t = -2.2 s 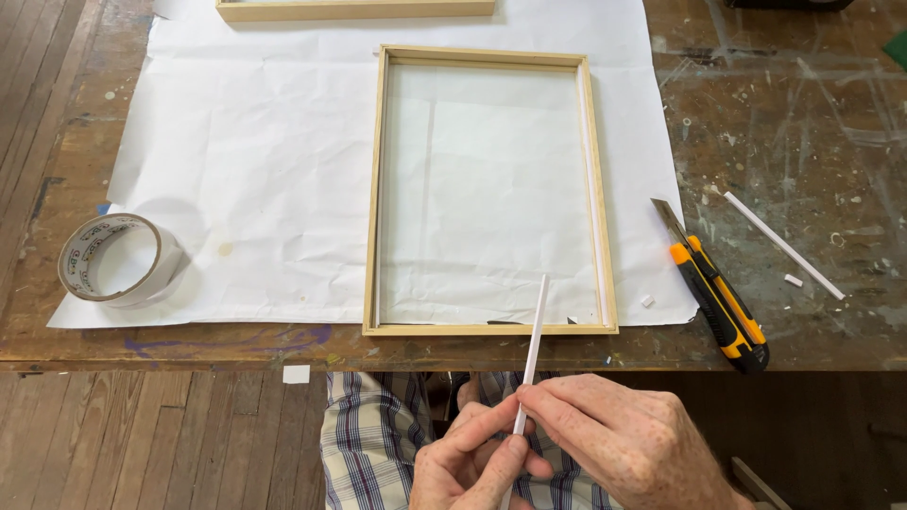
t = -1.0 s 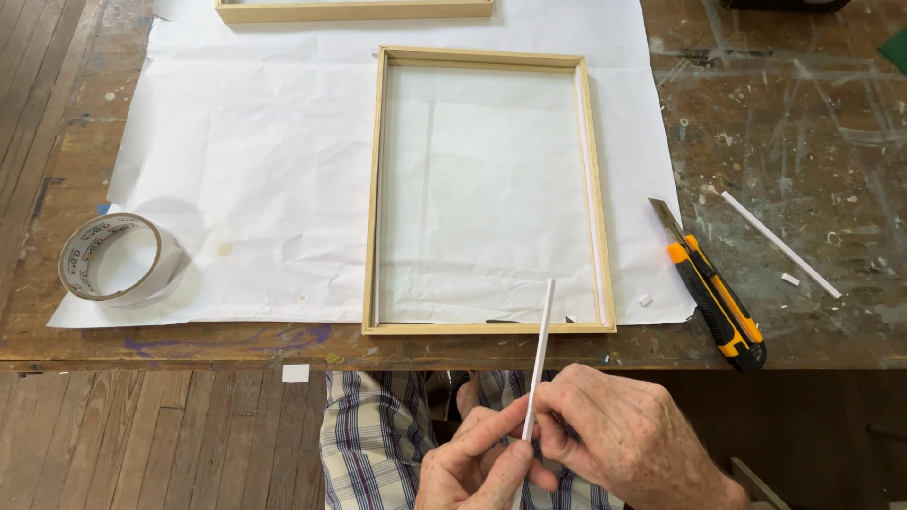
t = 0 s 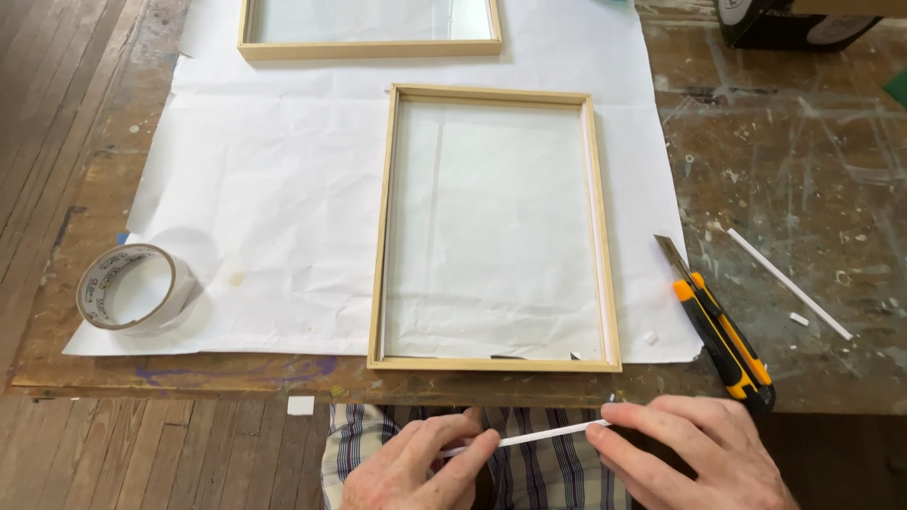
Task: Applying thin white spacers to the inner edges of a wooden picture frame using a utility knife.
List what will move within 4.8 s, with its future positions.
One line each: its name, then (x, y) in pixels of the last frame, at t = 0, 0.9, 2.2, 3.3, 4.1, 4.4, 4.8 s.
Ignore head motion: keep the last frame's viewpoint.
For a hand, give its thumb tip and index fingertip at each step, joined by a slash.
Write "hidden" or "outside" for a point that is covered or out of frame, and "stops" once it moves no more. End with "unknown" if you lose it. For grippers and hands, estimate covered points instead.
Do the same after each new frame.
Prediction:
thin white spacer strip: (522, 439) (508, 355) (510, 381) (496, 379) stops
left hand: (461, 442)/(493, 431) (360, 337)/(390, 312) (381, 194)/(378, 171) (376, 172)/(378, 176) (370, 115)/(379, 133) (360, 189)/(402, 181) (365, 207)/(384, 210)
right hand: (618, 448)/(597, 430) (650, 366)/(626, 348) (639, 361)/(601, 348) (633, 355)/(593, 348) (635, 370)/(594, 348) (628, 363)/(594, 344) (624, 364)/(591, 343)

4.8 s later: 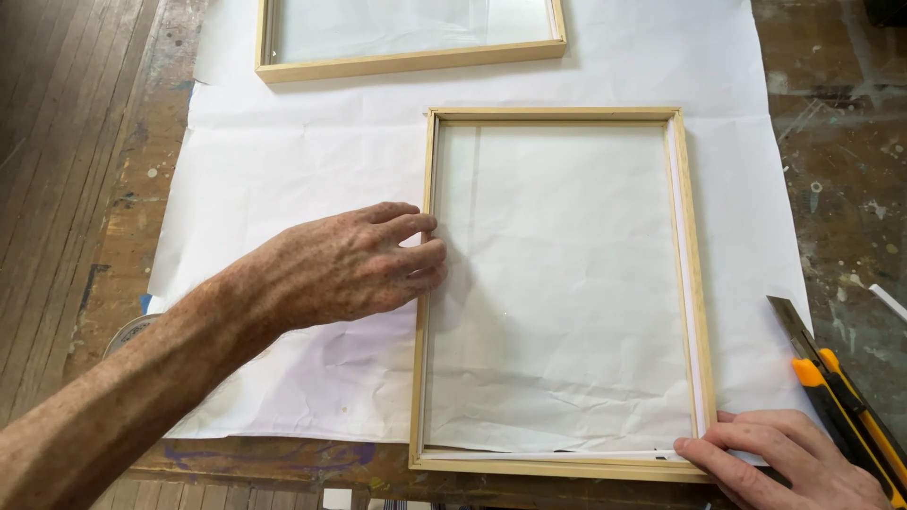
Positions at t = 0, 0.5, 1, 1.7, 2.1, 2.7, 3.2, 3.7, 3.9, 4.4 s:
thin white spacer strip: (558, 456) (567, 458) (561, 458) (549, 461) (552, 462) (553, 464) (542, 466) (541, 470) (546, 470) (571, 469)
left hand: (404, 261)/(427, 265) (426, 450)/(408, 440) (503, 458)/(497, 446) (588, 444)/(609, 469) (596, 442)/(619, 465) (617, 453)/(617, 471) (610, 451)/(616, 474) (620, 451)/(619, 470) (617, 463)/(619, 465) (431, 458)/(446, 474)
right hand: (723, 460)/(682, 434) (726, 456)/(684, 435) (714, 480)/(689, 443) (711, 479)/(707, 454) (714, 473)/(716, 451) (719, 480)/(715, 449) (708, 473)/(727, 481) (718, 476)/(728, 485) (709, 478)/(713, 477) (727, 468)/(707, 483)

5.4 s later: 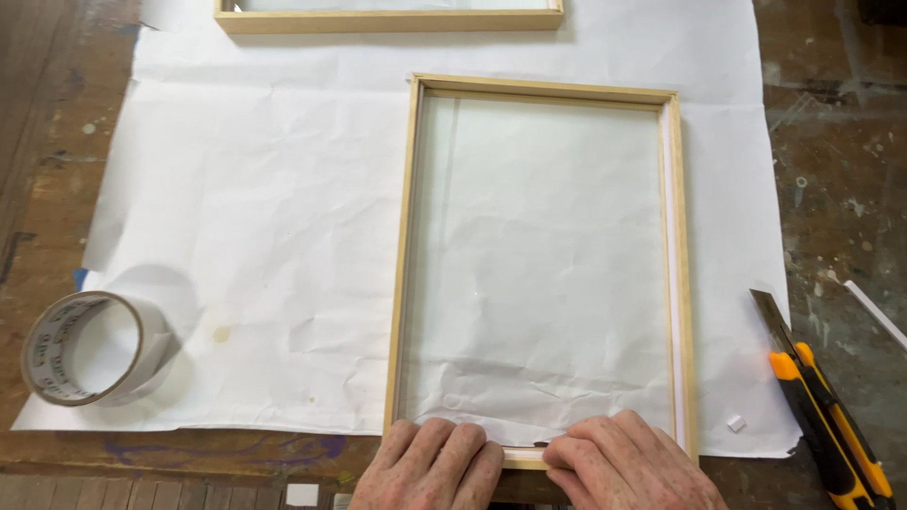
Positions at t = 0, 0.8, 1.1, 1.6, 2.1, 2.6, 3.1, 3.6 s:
left hand: (477, 444)/(477, 462) (464, 410)/(448, 410) (399, 208)/(393, 183) (404, 185)/(392, 191) (406, 98)/(387, 99) (401, 232)/(384, 226) (404, 193)/(376, 207) (410, 85)/(391, 94)
right hand: (570, 438)/(561, 458) (550, 436)/(547, 441) (550, 435)/(544, 440) (559, 433)/(545, 441) (555, 438)/(555, 446) (555, 447)/(560, 446) (554, 452)/(563, 453) (558, 439)/(566, 449)

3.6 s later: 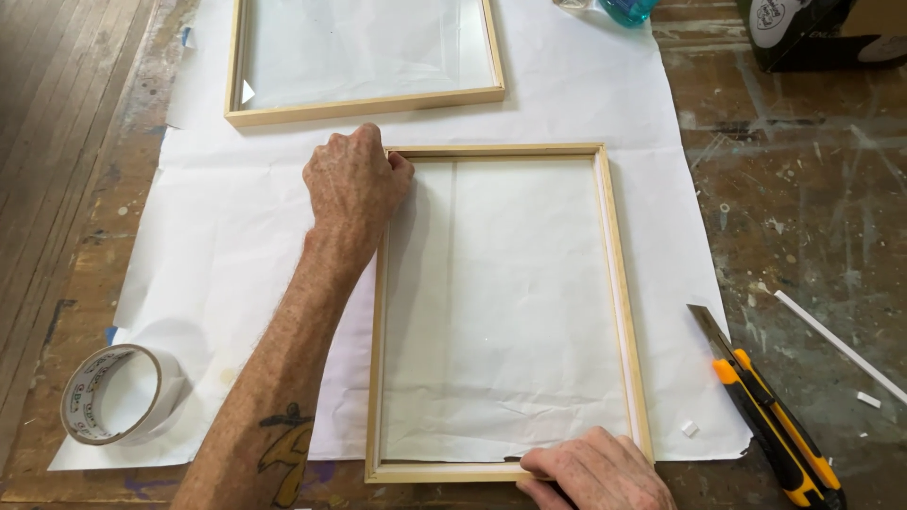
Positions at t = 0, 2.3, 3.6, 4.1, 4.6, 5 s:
wooden picture frame with glass: (502, 310) (472, 350) (509, 354) (508, 346) stops
thin white spacer strip: hidden (481, 163) (481, 163) (488, 158) (514, 376) outside
left hand: (387, 160)/(371, 168) outside/(336, 437) (512, 177)/(510, 169) (443, 149)/(452, 145) (467, 305)/(456, 292) outside
right hand: (525, 458)/(531, 466) (595, 147)/(582, 151) unknown

